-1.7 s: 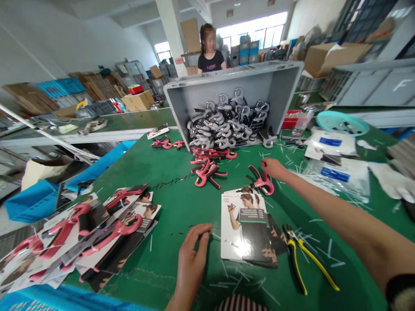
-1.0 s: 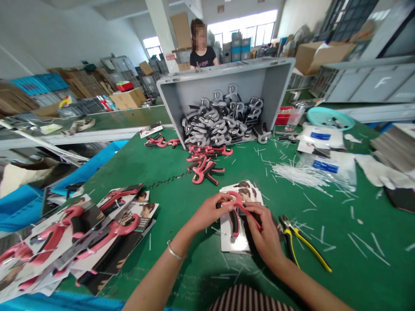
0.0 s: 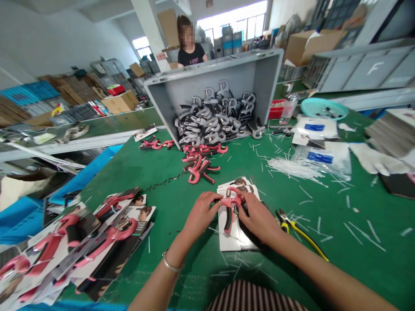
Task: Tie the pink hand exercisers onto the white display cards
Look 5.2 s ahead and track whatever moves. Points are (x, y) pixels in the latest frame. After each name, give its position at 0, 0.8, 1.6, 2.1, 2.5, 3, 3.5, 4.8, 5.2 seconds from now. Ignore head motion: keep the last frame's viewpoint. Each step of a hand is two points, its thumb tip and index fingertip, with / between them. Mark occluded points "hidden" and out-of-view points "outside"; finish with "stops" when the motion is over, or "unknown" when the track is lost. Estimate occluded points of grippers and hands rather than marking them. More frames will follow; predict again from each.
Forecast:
pink hand exerciser: (233, 206) (240, 218) (240, 218) (240, 218) (240, 219) (239, 219) (240, 219) (234, 218) (234, 220)
left hand: (224, 204)/(227, 201) (240, 212)/(244, 213) (239, 215)/(242, 212) (239, 216)/(243, 214) (238, 216)/(242, 214) (238, 216)/(241, 214) (238, 217)/(242, 215) (243, 242)/(251, 241) (241, 241)/(247, 242)
right hand: (241, 207)/(235, 192) (244, 230)/(240, 230) (244, 225)/(241, 228) (242, 223)/(239, 225) (242, 224)/(241, 228) (241, 223)/(238, 224) (241, 221)/(239, 224) (242, 220)/(238, 219) (240, 219)/(237, 219)

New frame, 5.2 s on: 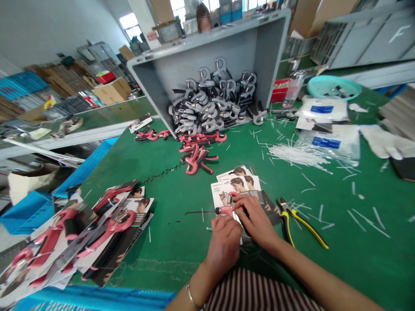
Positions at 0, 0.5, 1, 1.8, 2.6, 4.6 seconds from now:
pink hand exerciser: (231, 210) (235, 212) (231, 211) (238, 213) (239, 211) (244, 212)
white printed display card: (233, 206) (237, 214) (235, 213) (238, 217) stops
left hand: (239, 230)/(246, 231) (236, 239)/(223, 225) (217, 230)/(222, 228) (232, 233)/(234, 236) (235, 232)/(236, 234) unknown
right hand: (239, 209)/(235, 209) (242, 235)/(240, 236) (235, 233)/(234, 237) (240, 229)/(243, 232) (242, 231)/(244, 234) (245, 240)/(249, 239)

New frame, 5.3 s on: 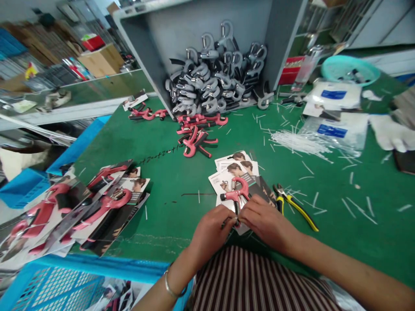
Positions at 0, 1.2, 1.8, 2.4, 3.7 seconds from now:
pink hand exerciser: (238, 195) (234, 189) (232, 193) (236, 196) (226, 185)
white printed display card: (236, 198) (236, 193) (237, 198) (237, 201) (229, 187)
yellow and black cutting pliers: (288, 203) (288, 203) (285, 206) (273, 198) (262, 261)
white twist tie: (235, 219) (228, 209) hidden hidden hidden
left hand: (235, 219)/(237, 224) (229, 213)/(229, 206) (217, 196)/(220, 192) (228, 194)/(229, 189) (212, 185)/(210, 185)
right hand: (241, 218)/(243, 223) (239, 211)/(237, 215) (288, 219)/(285, 199) (280, 206)/(270, 197) (269, 247)/(259, 242)

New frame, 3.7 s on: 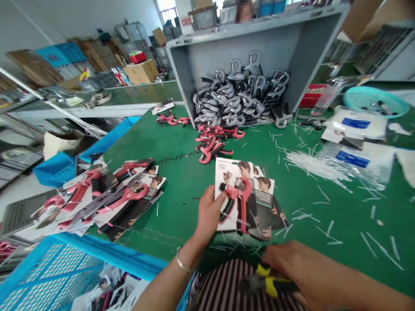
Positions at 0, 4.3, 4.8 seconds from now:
yellow and black cutting pliers: (267, 282) (306, 204) (306, 204)
right hand: (277, 268)/(267, 261) (265, 194)/(264, 189) unknown

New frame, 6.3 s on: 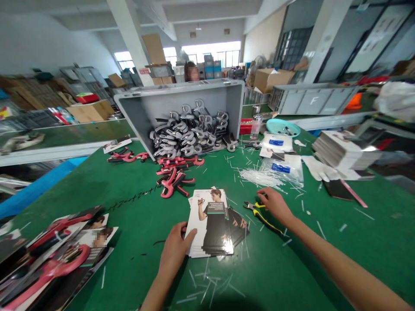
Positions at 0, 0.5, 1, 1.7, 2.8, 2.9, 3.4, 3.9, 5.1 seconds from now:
white twist tie: hidden hidden hidden (261, 192) (230, 253) (231, 256) (215, 232) (217, 227) (206, 292)
left hand: (193, 227)/(188, 223) (196, 230)/(194, 231) (195, 237)/(194, 231) (194, 237)/(194, 231) (226, 245)/(225, 247) (223, 243)/(223, 248) (200, 235)/(203, 239) (204, 238)/(207, 242) (193, 231)/(200, 233)
right hand: (259, 194)/(256, 195) (264, 180)/(263, 182) (261, 181)/(261, 179) (257, 179)/(255, 185) (209, 230)/(209, 233) (208, 230)/(207, 234) (210, 236)/(209, 238) (211, 232)/(210, 237) (203, 268)/(207, 278)

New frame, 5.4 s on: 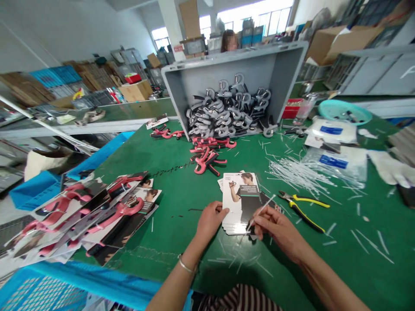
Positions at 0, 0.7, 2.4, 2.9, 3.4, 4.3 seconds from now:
white printed display card: (242, 203) (231, 201) (240, 199) (229, 196) (230, 204) (239, 201)
white twist tie: (261, 211) (258, 190) (247, 186) (243, 190) (240, 193) (238, 197)
left hand: (228, 209)/(225, 206) (212, 202)/(213, 203) unknown
right hand: (256, 217)/(255, 220) (258, 191)/(257, 192) (240, 191)/(239, 194) unknown

